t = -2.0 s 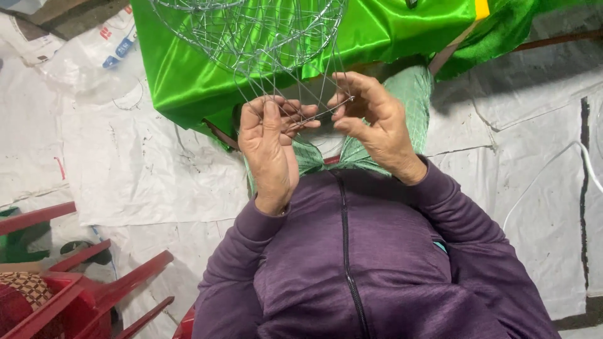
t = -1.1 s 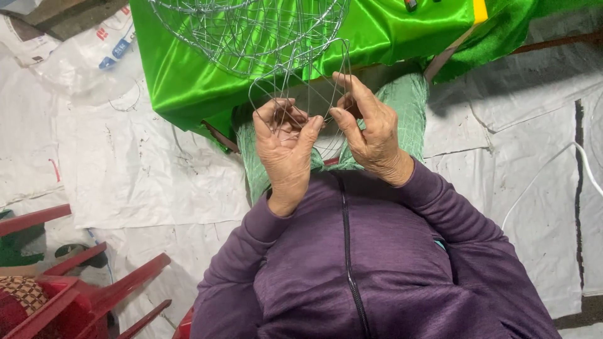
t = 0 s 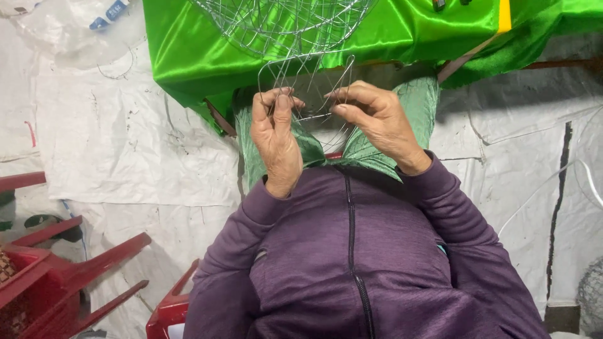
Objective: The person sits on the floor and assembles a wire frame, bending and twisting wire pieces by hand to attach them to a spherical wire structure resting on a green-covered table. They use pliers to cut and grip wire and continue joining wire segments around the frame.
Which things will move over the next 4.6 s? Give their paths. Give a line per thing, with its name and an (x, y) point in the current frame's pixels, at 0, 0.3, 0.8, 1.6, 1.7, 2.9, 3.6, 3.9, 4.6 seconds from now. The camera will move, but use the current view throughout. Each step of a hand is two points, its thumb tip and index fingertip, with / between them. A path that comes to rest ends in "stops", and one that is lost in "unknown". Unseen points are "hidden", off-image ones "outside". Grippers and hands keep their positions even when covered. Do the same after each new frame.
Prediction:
small bent wire segment: (306, 87) (308, 85) (287, 78) (273, 75) (274, 76) (275, 86) (264, 75) (269, 60) (271, 53)
left hand: (284, 96)/(290, 90) (233, 102)/(223, 86) (205, 99)/(215, 92) (241, 85)/(233, 79) (242, 87)/(234, 81) (251, 93)/(242, 92) (238, 85)/(230, 78) (242, 69)/(235, 64) (241, 58)/(235, 55)
right hand: (336, 108)/(331, 99) (334, 97)/(329, 96) (316, 86)/(312, 82) (304, 82)/(299, 75) (304, 85)/(298, 77) (302, 95)/(303, 99) (302, 81)/(295, 76) (306, 69)/(304, 64) (305, 57)/(310, 58)

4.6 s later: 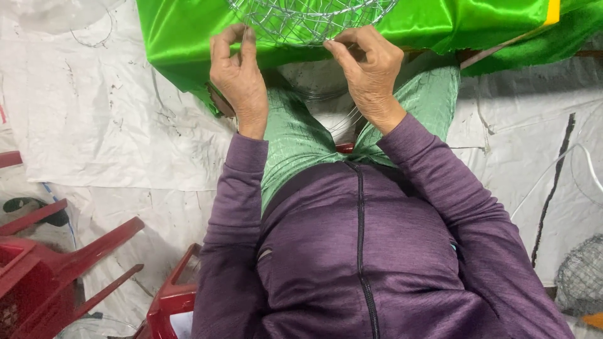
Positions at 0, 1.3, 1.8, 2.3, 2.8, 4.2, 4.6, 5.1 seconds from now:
spherical wire frame: (313, 13) (313, 13) (313, 13) (313, 13) (313, 13) (322, 1) (320, 4) (318, 7)
small bent wire segment: (290, 30) (337, 35) (340, 48) (355, 57) (396, 45) (360, 42) (362, 54) (354, 50)
left hand: (254, 33)/(246, 29) (294, 44)/(288, 36) (303, 64)/(295, 52) (250, 69)/(251, 66) (285, 81)/(283, 75) (317, 41)/(263, 11) (305, 29)/(269, 9) (291, 29)/(275, 12)
right hand: (329, 39)/(336, 41) (380, 27)/outside (376, 49)/(375, 46) (389, 53)/(389, 52) (442, 43)/(442, 43) (400, 41)/(400, 39) (399, 55)/(398, 53) (389, 50)/(389, 48)

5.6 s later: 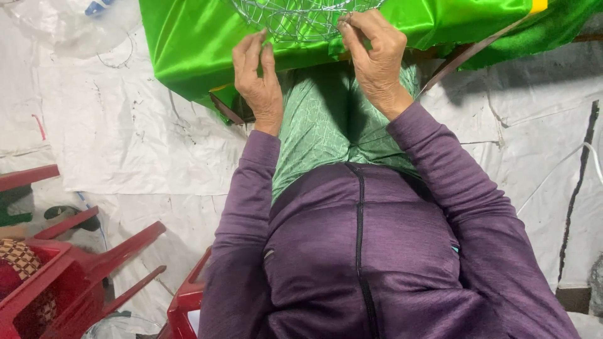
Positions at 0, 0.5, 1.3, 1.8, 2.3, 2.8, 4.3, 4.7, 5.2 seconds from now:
spherical wire frame: (303, 13) (298, 15) (296, 20) (314, 16) (310, 17) (313, 16) (310, 2) stops
small bent wire segment: (309, 26) (321, 41) (320, 36) (353, 25) (349, 29) (347, 32) (331, 28) stops
left hand: (269, 47)/(262, 32) (290, 35)/(251, 18) (277, 33)/(251, 13) (310, 30)/(277, 4) (299, 38)/(273, 3) (290, 38)/(268, 5) (298, 43)/(294, 32) stops
right hand: (341, 24)/(340, 22) (355, 28)/(354, 25) (353, 25)/(351, 18) outside/(394, 0) outside/(391, 2) outside/(388, 11) (367, 26)/(375, 14) (368, 23)/(372, 9) (370, 21)/(370, 15)

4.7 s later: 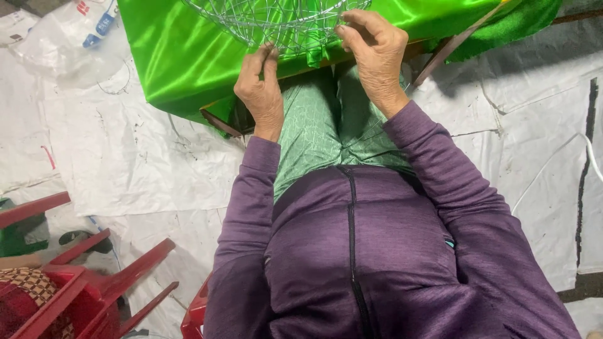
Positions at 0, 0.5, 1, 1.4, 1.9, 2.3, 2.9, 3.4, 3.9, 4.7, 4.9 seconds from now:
left hand: (276, 53)/(272, 46) (276, 50)/(272, 42) (275, 50)/(271, 40) (275, 52)/(270, 39) (273, 48)/(268, 36) (272, 48)/(268, 35) (269, 48)/(266, 35) (268, 49)/(265, 35) (268, 42)/(266, 32) stops
right hand: (339, 30)/(341, 16) (341, 28)/(340, 22) (342, 26)/(343, 1) (341, 25)/(338, 6) (341, 23)/outside (342, 27)/(349, 15) (340, 25)/(345, 13) (339, 29)/(333, 7) (338, 18)/(333, 12) (339, 8)/outside (340, 10)/(334, 2)

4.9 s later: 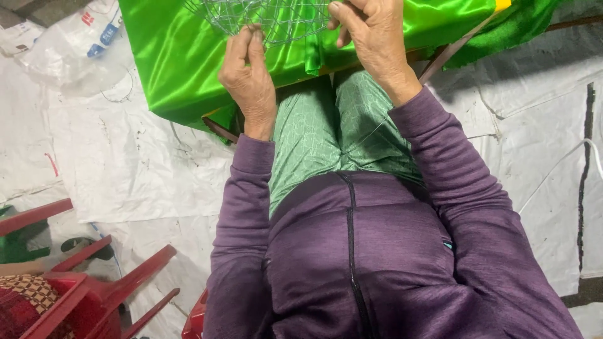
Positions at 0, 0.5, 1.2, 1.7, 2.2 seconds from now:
left hand: (260, 37)/(258, 26) (262, 36)/(259, 26) (260, 40)/(254, 27) (281, 60)/(272, 50) (279, 58)/(269, 47)
right hand: (332, 6)/outside (348, 15)/(352, 3) (331, 8)/(330, 8) (330, 8)/(326, 5) (329, 23)/(330, 16)

